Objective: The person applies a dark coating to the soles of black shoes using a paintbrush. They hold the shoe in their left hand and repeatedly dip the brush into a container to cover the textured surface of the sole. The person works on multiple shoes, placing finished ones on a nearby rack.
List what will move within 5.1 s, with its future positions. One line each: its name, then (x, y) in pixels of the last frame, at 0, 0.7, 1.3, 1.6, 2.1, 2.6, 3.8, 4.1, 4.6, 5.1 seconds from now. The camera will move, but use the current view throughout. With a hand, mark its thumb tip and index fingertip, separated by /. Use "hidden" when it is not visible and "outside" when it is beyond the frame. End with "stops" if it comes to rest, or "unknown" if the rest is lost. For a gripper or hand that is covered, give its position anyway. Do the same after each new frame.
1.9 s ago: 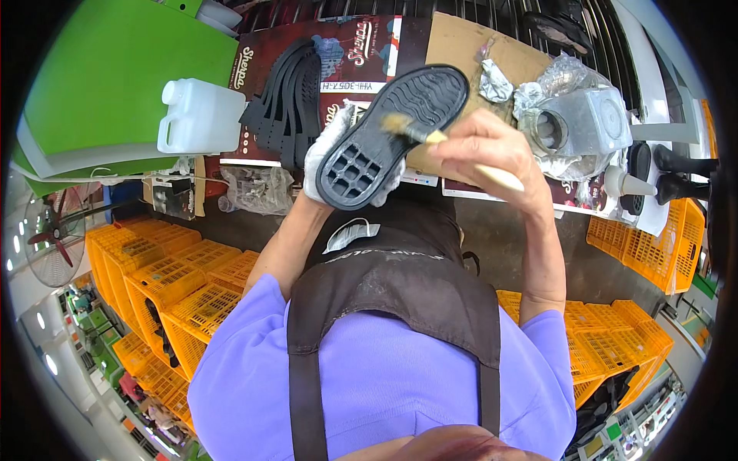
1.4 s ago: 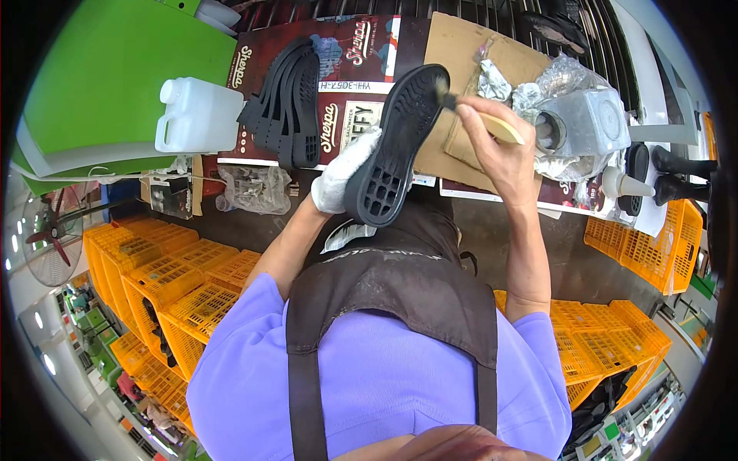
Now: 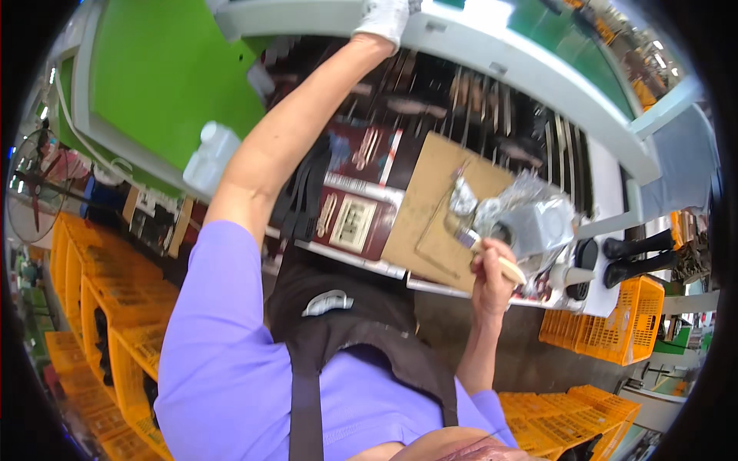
wooden-handled paintbrush: (489, 255) (477, 255) (522, 258) (510, 249) (524, 262) (519, 265) (453, 252) (436, 247) (487, 247) (441, 252)
black rubber shoe sole: (308, 188) (308, 188) (328, 182) (332, 189) (363, 192) (413, 211) (417, 221) (409, 222) (408, 220) (415, 226)
left hand: outside (323, 216)/(311, 204) (323, 216)/(314, 197) (316, 212)/(310, 202) (329, 192)/(369, 196) (404, 229)/(429, 210) (443, 256)/(434, 195) (427, 242)/(425, 202) (436, 250)/(439, 202) (432, 247)/(433, 207)
right hand: (491, 250)/(488, 241) (481, 256)/(478, 249) (515, 249)/(517, 248) (505, 244)/(508, 243) (519, 251)/(518, 254) (513, 271)/(510, 264) (445, 265)/(455, 243) (423, 255)/(435, 240) (481, 249)/(487, 242) (425, 254)/(438, 241)

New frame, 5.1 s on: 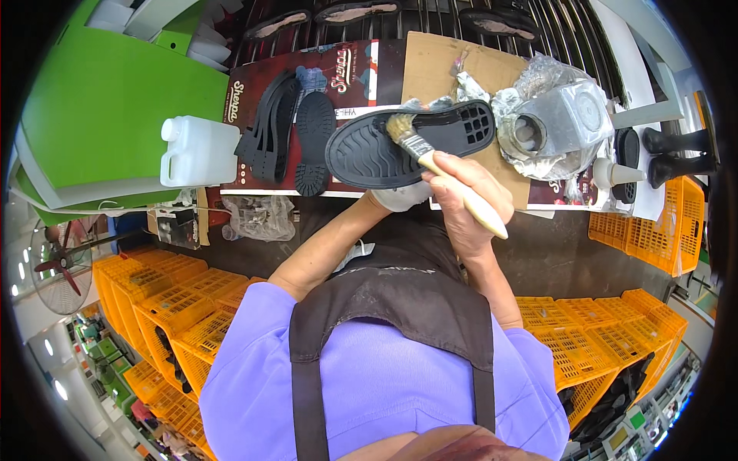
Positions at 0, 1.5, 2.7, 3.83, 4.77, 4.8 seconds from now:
wooden-handled paintbrush: (445, 173) (454, 135) (418, 185) (410, 204) (499, 157) (494, 160)
black rubber shoe sole: (411, 142) (408, 176) (379, 145) (406, 211) (353, 132) (354, 134)
left hand: (438, 163)/(428, 112) (387, 191)/(423, 171) (348, 125)/(386, 124) (392, 199)/(409, 200) (418, 151)/(405, 107) (427, 154)/(408, 106)
right hand: (424, 181)/(437, 159) (447, 136)/(442, 127) (410, 189)/(405, 178) (415, 226)/(401, 207) (522, 172)/(504, 149) (523, 176)/(504, 150)

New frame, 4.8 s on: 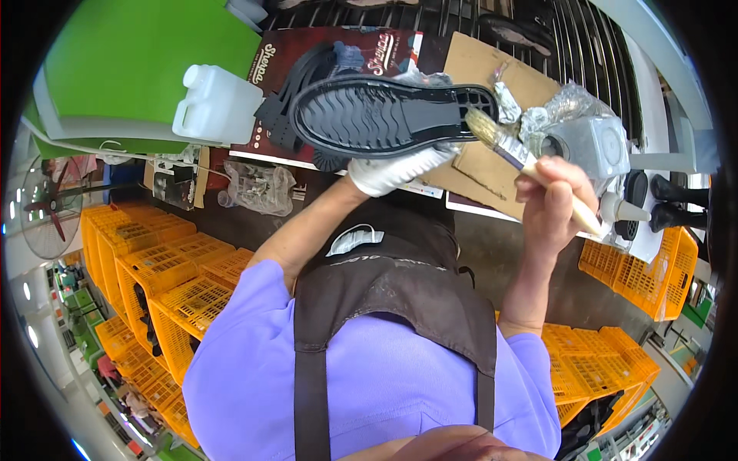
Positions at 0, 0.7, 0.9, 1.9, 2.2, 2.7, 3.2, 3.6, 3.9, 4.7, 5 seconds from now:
wooden-handled paintbrush: (534, 168) (440, 172) (445, 162) (474, 143) (465, 149) (454, 165) (432, 204) (475, 103) (464, 130) (568, 183) (531, 186)
black rubber shoe sole: (394, 115) (432, 142) (426, 151) (414, 135) (414, 140) (409, 146) (402, 128) (414, 136) (412, 141) hidden hidden
left hand: (465, 150)/(453, 100) (449, 178)/(451, 172) (459, 195)/(464, 177) (381, 119)/(424, 131) (383, 123)/(426, 140) (379, 125)/(419, 136) (376, 115)/(412, 119) (389, 144)/(407, 139) (386, 125)/(426, 130) unknown
right hand: (560, 188)/(543, 161) (427, 174)/(431, 163) (432, 176)/(436, 164) (469, 153)/(464, 131) (460, 157)/(452, 146) (452, 178)/(443, 163) (419, 209)/(417, 194) (471, 95)/(463, 106) (458, 143)/(451, 123) (569, 197)/(566, 180) (527, 194)/(526, 183)

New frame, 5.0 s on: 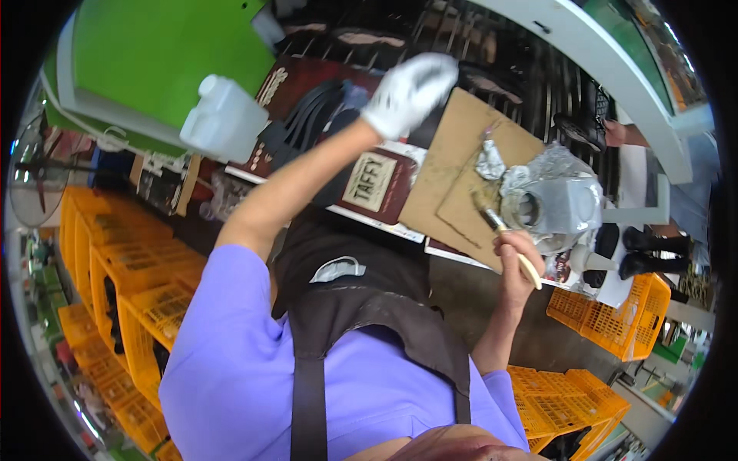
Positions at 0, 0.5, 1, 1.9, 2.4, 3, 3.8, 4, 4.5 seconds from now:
wooden-handled paintbrush: (507, 239) (515, 238) (536, 217) (545, 240) (554, 247) (465, 223) (479, 225) (465, 224) (467, 212)
black rubber shoe sole: (338, 150) (341, 150) (390, 159) (421, 166) (441, 164) (446, 185) (451, 188) (450, 192) (446, 200)
left hand: (451, 84)/(450, 72) (351, 186)/(331, 155) (348, 145)/(395, 162) (423, 164)/(438, 147) (479, 202)/(485, 167) (463, 199)/(475, 171) (479, 222)/(481, 169) (469, 218)/(472, 201) (468, 243)/(453, 235)
right hand: (503, 245)/(503, 236) (511, 238)/(512, 227) (531, 212)/(535, 211) (541, 245)/(540, 235) (564, 248)/(559, 244) (452, 223)/(462, 215) (477, 223)/(482, 219) (458, 219)/(465, 213) (456, 211)/(459, 203)

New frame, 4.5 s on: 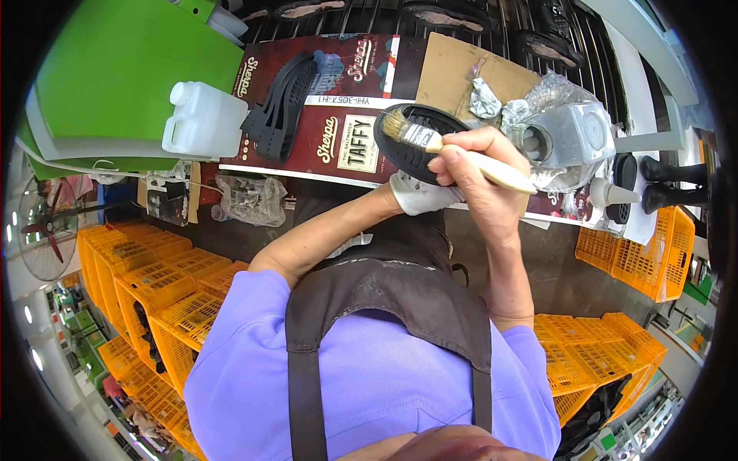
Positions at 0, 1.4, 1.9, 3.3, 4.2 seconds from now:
wooden-handled paintbrush: (457, 152) (486, 124) (487, 127) (447, 187) (502, 172)
black rubber shoe sole: (438, 146) (424, 160) (430, 156) (421, 171) (411, 168)
left hand: (473, 189)/(454, 183) (392, 152)/(433, 164) (410, 155)/(442, 161) (407, 141)/(438, 147) (399, 134)/(430, 154)
right hand: (444, 153)/(446, 144) (489, 116)/(483, 119) (494, 120)/(485, 121) (450, 191)/(440, 182) (504, 182)/(502, 176)

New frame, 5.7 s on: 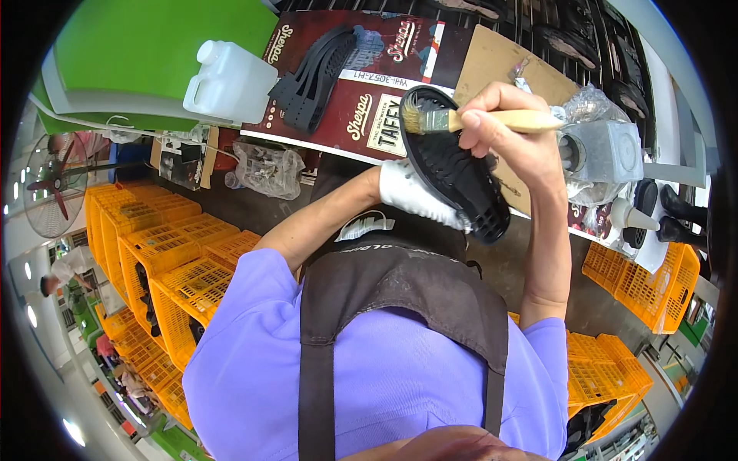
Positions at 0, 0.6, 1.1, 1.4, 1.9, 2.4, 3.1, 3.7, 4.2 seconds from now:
wooden-handled paintbrush: (479, 121) (519, 116) (521, 122) (487, 183) (534, 120) (518, 130) (524, 154) (526, 159) (524, 129)
black rubber shoe sole: (453, 165) (439, 127) (442, 138) (438, 131) (438, 141) (441, 115) (383, 100) (412, 152) (449, 120)
left hand: (456, 215)/(478, 186) (399, 108)/(449, 127) (408, 114)/(451, 133) (406, 112)/(447, 126) (410, 111)/(448, 127) (431, 126)/(441, 107) (446, 160)/(448, 93) (432, 129)/(435, 100) (418, 110)/(458, 123)
right hand: (466, 114)/(466, 122) (515, 126)/(511, 110) (514, 126)/(510, 113) (486, 189)/(480, 178) (526, 120)/(525, 110) (502, 127)/(502, 132) (510, 153)/(516, 151) (541, 126)/(520, 151) (512, 138)/(514, 124)

